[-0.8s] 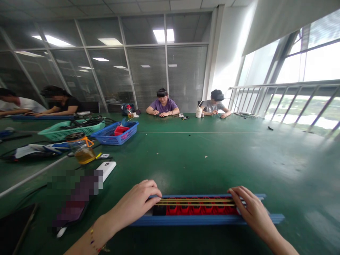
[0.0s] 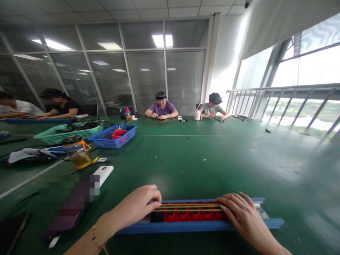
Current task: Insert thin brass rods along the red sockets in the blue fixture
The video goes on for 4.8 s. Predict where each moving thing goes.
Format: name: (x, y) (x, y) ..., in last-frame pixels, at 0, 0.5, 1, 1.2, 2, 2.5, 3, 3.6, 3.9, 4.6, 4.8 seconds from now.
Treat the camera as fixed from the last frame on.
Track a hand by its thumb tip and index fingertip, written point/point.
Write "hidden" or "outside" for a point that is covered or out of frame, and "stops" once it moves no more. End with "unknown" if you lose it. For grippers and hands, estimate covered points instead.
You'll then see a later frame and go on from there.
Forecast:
thin brass rod: (190, 204) (188, 197) (182, 179) (186, 177) (183, 177) stops
thin brass rod: (189, 208) (189, 208) (189, 208) (189, 208) (189, 208) (189, 208) (189, 208) (188, 207) (190, 197) (184, 179) (183, 178)
left hand: (161, 202)/(160, 208) (156, 193)/(156, 196) (156, 178)/(155, 181) (161, 178)/(160, 181) (171, 207)/(169, 209) (168, 192)/(169, 191) (165, 187)/(166, 188) (174, 208)/(174, 208) (170, 193)/(171, 198) (165, 179)/(166, 181) (165, 179)/(166, 180)
right hand: (224, 211)/(217, 200) (225, 209)/(219, 191) (225, 209)/(219, 191) (225, 209)/(218, 193) (224, 210)/(216, 199) (224, 210)/(217, 199) (224, 209)/(217, 199) (225, 209)/(217, 199) (225, 209)/(219, 191) (225, 213)/(218, 204) (225, 213)/(218, 207)

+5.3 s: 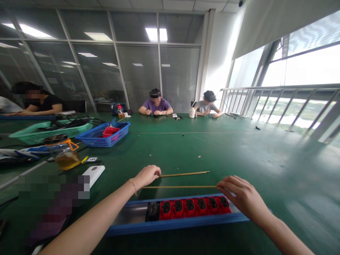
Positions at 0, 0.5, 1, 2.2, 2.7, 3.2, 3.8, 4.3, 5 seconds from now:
thin brass rod: (178, 174) (178, 174) (175, 175) (184, 193) (185, 202) (185, 202) (186, 202) (185, 202) (175, 171)
thin brass rod: (178, 175) (178, 175) (175, 176) (184, 194) (185, 203) stops
thin brass rod: (183, 187) (177, 177) (175, 176) (184, 196) (185, 204) (185, 206) stops
left hand: (158, 176)/(160, 177) (154, 179)/(154, 177) (148, 176)/(154, 177) (150, 194)/(152, 195) (149, 200)/(148, 204) (150, 200)/(149, 202) (151, 202)/(151, 204) (152, 204)/(151, 209) (142, 174)/(143, 176)
right hand: (221, 189)/(216, 187) (198, 177)/(198, 178) (199, 174)/(194, 172) (223, 191)/(217, 188) (222, 197)/(223, 198) (222, 196)/(222, 195) (223, 197)/(221, 194) (223, 197)/(219, 193) (225, 198)/(229, 203)

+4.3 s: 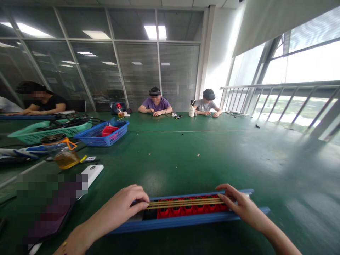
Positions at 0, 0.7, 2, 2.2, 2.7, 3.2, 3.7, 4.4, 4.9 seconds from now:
thin brass rod: (182, 200) (173, 170) (176, 175) stops
thin brass rod: (182, 203) (182, 203) (195, 179) (190, 178) (180, 180) (181, 178) (181, 178) (181, 178) (177, 175)
thin brass rod: (182, 205) (182, 205) (182, 205) (182, 205) (182, 205) (179, 205) (176, 198) (176, 184) (176, 178)
left hand: (149, 203)/(148, 208) (139, 173)/(140, 175) (156, 176)/(154, 177) (156, 174)/(154, 177) (157, 176)/(155, 177) (161, 175)/(156, 177) (159, 171)/(157, 176) (160, 182)/(159, 174) (156, 177)/(159, 177)
right hand: (221, 196)/(217, 191) (223, 197)/(227, 202) (233, 173)/(234, 184) (222, 170)/(225, 180) (206, 175)/(206, 176) (209, 197)/(204, 195) (211, 188)/(211, 194) (198, 177)/(198, 179) (198, 175)/(194, 175)

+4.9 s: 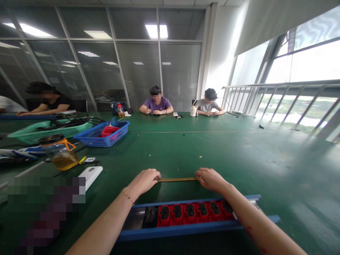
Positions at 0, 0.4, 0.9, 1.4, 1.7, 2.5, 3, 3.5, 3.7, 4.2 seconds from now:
thin brass rod: (178, 178) (179, 181) (182, 172) (181, 170) (184, 169) (186, 205) stops
thin brass rod: (180, 180) (180, 181) (182, 172) (182, 173) (185, 175) (188, 218) stops
thin brass rod: (178, 181) (179, 183) (182, 173) (181, 171) (184, 172) (186, 208) stops
left hand: (157, 181)/(159, 181) (155, 180)/(159, 182) (162, 174)/(164, 175) (162, 166)/(158, 176) (161, 170)/(156, 180) (151, 209)/(149, 206) (151, 211)/(153, 212) (151, 211)/(152, 213) (151, 212)/(152, 214) (152, 214)/(152, 214)
right hand: (201, 179)/(197, 178) (204, 183)/(200, 181) (202, 172)/(198, 171) (205, 172)/(200, 173) (207, 173)/(200, 173) (222, 202)/(227, 205) (224, 201)/(226, 208) stops

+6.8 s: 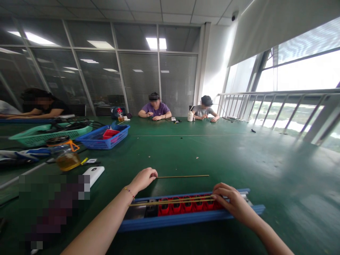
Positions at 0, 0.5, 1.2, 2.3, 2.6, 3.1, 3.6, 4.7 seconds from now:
thin brass rod: (179, 176) (178, 177) (177, 176) (180, 175) (180, 175) (178, 176) (178, 177) (184, 184)
thin brass rod: (180, 200) (191, 181) (180, 178) (181, 176) (181, 176) (178, 177) (178, 178) (186, 185)
thin brass rod: (178, 203) (178, 203) (178, 203) (173, 200) (186, 180) (178, 179) (178, 179) (186, 187)
left hand: (155, 177)/(157, 179) (155, 177)/(155, 179) (159, 180)/(159, 179) (159, 177)/(158, 178) (159, 176)/(158, 178) (161, 181)/(158, 179) (154, 178)/(158, 180) (156, 184)/(155, 190)
right hand: (214, 195)/(212, 200) (223, 183)/(223, 187) (204, 175)/(204, 178) (209, 194)/(210, 198) (216, 178)/(217, 180) (198, 175)/(199, 177) (203, 177)/(198, 176) (218, 181)/(215, 183)

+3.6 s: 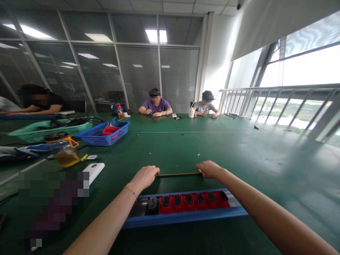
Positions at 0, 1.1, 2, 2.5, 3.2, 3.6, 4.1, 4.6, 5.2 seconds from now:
thin brass rod: (180, 174) (186, 182) (187, 194) (188, 194) (187, 195) (187, 195) (177, 172) (180, 174) (179, 176)
thin brass rod: (180, 175) (188, 184) (188, 195) (190, 197) (189, 198) (189, 198) (189, 198) (186, 199) (199, 189)
thin brass rod: (180, 176) (188, 185) (188, 196) (190, 199) stops
left hand: (154, 175)/(158, 177) (157, 182)/(155, 188) (159, 192)/(160, 191) (159, 195)/(161, 198) (162, 195)/(162, 202) (163, 193)/(161, 201) (149, 169)/(149, 170) (160, 172)/(160, 174) (157, 176)/(158, 177)
right hand: (205, 174)/(200, 173) (222, 179)/(219, 182) (218, 189)/(219, 189) (218, 191)/(219, 192) (220, 190)/(218, 193) (219, 191)/(218, 194) (222, 191)/(220, 188) (226, 193)/(231, 202) (245, 171)/(244, 181)

